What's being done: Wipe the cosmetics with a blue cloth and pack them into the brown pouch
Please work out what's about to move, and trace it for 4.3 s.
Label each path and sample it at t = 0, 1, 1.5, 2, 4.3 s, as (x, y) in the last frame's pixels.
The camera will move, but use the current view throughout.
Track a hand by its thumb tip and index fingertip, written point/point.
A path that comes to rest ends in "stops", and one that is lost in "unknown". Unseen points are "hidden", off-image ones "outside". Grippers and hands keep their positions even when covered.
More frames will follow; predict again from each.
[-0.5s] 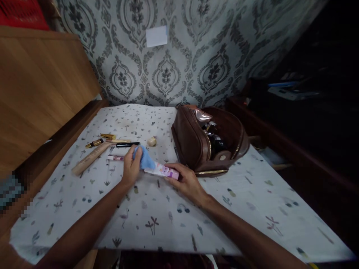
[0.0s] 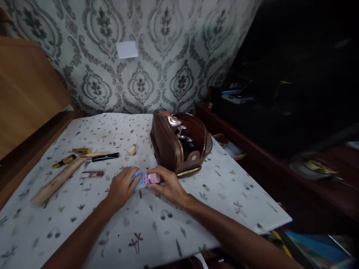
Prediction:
blue cloth: (138, 179) (191, 179) (192, 176) hidden (107, 184)
pink and white squeeze tube: (150, 179) (220, 134) (199, 149) (197, 151) (191, 154)
left hand: (139, 174)/(140, 173) (188, 180)/(197, 165) (189, 179)/(199, 160) (185, 180)/(195, 163) (107, 174)/(111, 169)
right hand: (146, 184)/(146, 175) (226, 140)/(229, 129) (201, 151)/(194, 151) (196, 153)/(191, 153) (190, 157)/(185, 153)

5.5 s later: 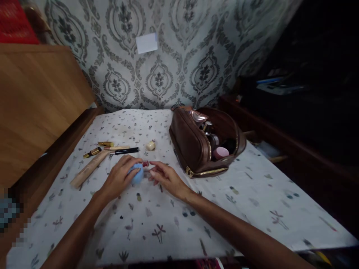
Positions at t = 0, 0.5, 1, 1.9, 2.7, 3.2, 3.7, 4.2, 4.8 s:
blue cloth: (137, 173) (151, 178) (150, 179) (164, 173) (142, 175) (149, 172) (140, 174) (156, 177) (130, 173)
slim white cosmetic stick: (148, 169) (155, 168) (155, 167) hidden (152, 169) (159, 170) (153, 171) (160, 172) (150, 167)
dark red lip gloss: (144, 163) (161, 163) stops
left hand: (138, 167)/(142, 161) (150, 169)/(154, 162) (150, 171)/(151, 167) (160, 174)/(164, 171) (139, 168)/(143, 167) (147, 173)/(153, 167) (136, 172)/(142, 171) (148, 175)/(157, 173) (131, 170)/(134, 166)
right hand: (150, 173)/(146, 166) (164, 163)/(161, 164) (162, 162)/(168, 151) (159, 177)/(158, 174) (157, 173)/(157, 168) (157, 175)/(161, 171) (156, 176)/(159, 171) (156, 179)/(158, 165) (160, 172)/(162, 168)

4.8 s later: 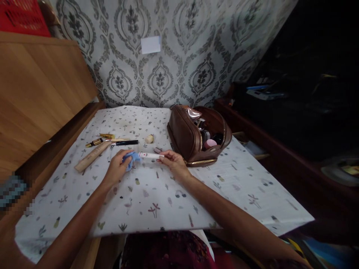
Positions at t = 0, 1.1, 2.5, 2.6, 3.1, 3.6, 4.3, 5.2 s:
blue cloth: (132, 159) (165, 164) (211, 166) (211, 167) (211, 168) (210, 168) (186, 164) (158, 150)
slim white cosmetic stick: (150, 155) (178, 158) (211, 140) (211, 140) (211, 139) (210, 140) (211, 135) (211, 135)
left hand: (133, 156)/(135, 153) (170, 166)/(177, 159) (198, 170)/(215, 145) (198, 171)/(214, 146) (202, 171)/(213, 146) (199, 172)/(213, 145) (180, 165)/(192, 148) (160, 149)/(160, 145)
right hand: (159, 158)/(160, 156) (181, 154)/(182, 154) (218, 125)/(213, 128) (219, 125)/(212, 126) (219, 124)/(212, 126) (218, 128)/(212, 128) (237, 129)/(231, 124) (168, 160)/(162, 155)

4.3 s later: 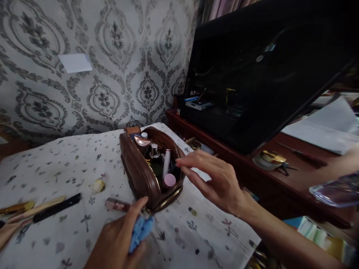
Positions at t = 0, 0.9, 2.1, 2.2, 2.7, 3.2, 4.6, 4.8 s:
blue cloth: (141, 231) (104, 209) (102, 230) (103, 234) (91, 237) (96, 247) (106, 258) (104, 257)
dark red lip gloss: (118, 205) hidden (114, 214) (115, 215) (108, 222) (108, 219) hidden hidden
left hand: (135, 233)/(146, 198) (104, 210)/(107, 196) (106, 213)/(108, 213) (104, 212)/(108, 214) (98, 208)/(99, 205) (98, 217)/(102, 202) (114, 223)/(116, 219) (113, 223)/(115, 219)
right hand: (184, 171)/(175, 166) (123, 216)/(115, 209) (105, 228)/(111, 202) (107, 225)/(115, 203) (110, 230)/(112, 222) (106, 240)/(111, 229) (159, 146)/(156, 146) (161, 147)/(157, 147)

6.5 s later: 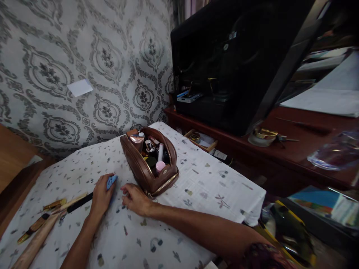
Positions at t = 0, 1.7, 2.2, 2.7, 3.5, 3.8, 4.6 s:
blue cloth: (112, 182) (109, 200) (115, 201) (113, 202) (107, 209) (105, 210) (109, 208)
small pale yellow jar: hidden (118, 205) (118, 202) (118, 198) (115, 199) (114, 199) (117, 194)
left hand: (114, 181)/(114, 177) (110, 197)/(109, 191) (121, 205)/(117, 187) (117, 204)/(117, 194) (108, 197)/(113, 201) (107, 196)/(113, 201) (114, 201)/(115, 197)
right hand: (124, 199)/(119, 193) (112, 217)/(119, 199) unknown

